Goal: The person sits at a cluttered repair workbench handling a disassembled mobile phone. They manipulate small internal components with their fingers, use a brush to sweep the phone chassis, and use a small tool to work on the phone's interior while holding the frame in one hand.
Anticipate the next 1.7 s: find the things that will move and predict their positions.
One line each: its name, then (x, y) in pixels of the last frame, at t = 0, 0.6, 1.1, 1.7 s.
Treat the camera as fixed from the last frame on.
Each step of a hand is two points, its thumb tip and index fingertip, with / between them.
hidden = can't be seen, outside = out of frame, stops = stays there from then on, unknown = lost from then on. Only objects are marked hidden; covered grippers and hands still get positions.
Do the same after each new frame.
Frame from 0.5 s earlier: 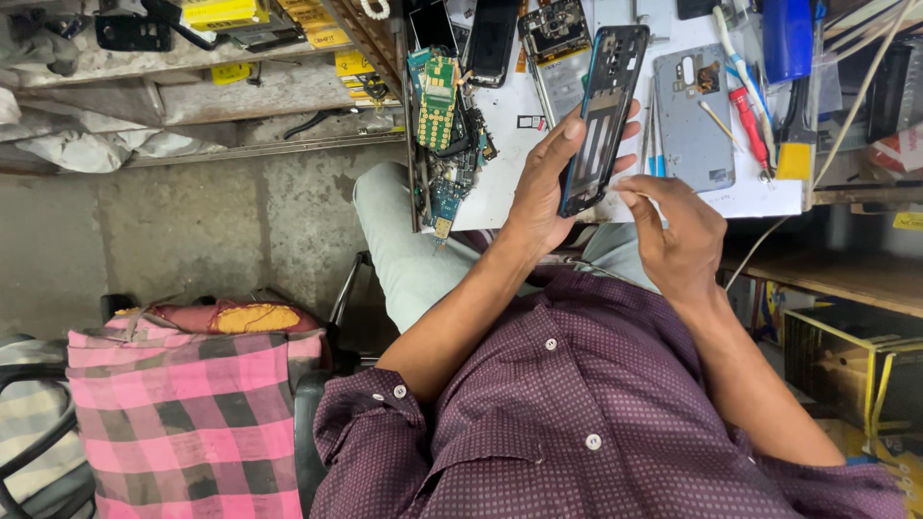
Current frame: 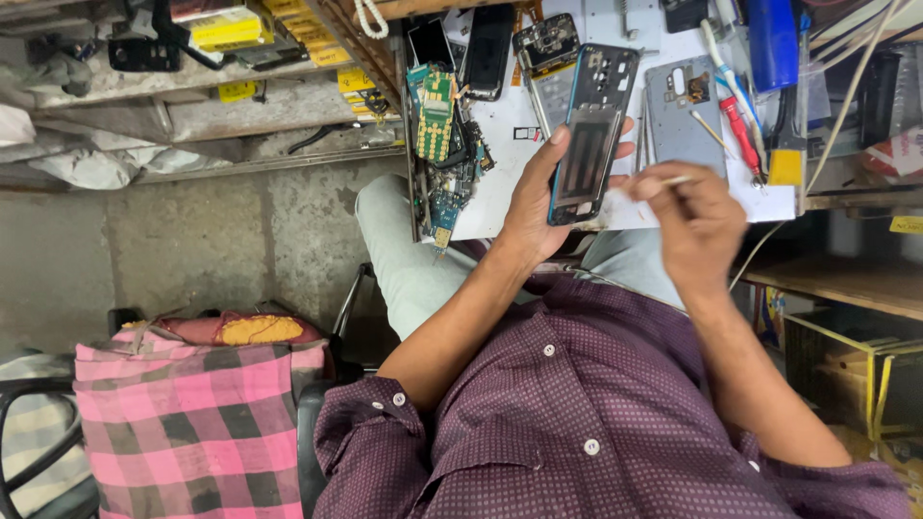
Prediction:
black phone chassis: (593, 134) (616, 157) (620, 159) (629, 169)
cotton swab: (668, 182) (736, 94) (749, 97) (725, 100)
left hand: (557, 129)/(610, 115) (573, 134)/(644, 126) (571, 125)/(653, 127) (577, 135)/(659, 132)
right hand: (645, 181)/(650, 173) (738, 91)/(753, 82) (752, 93)/(771, 89) (722, 100)/(731, 93)

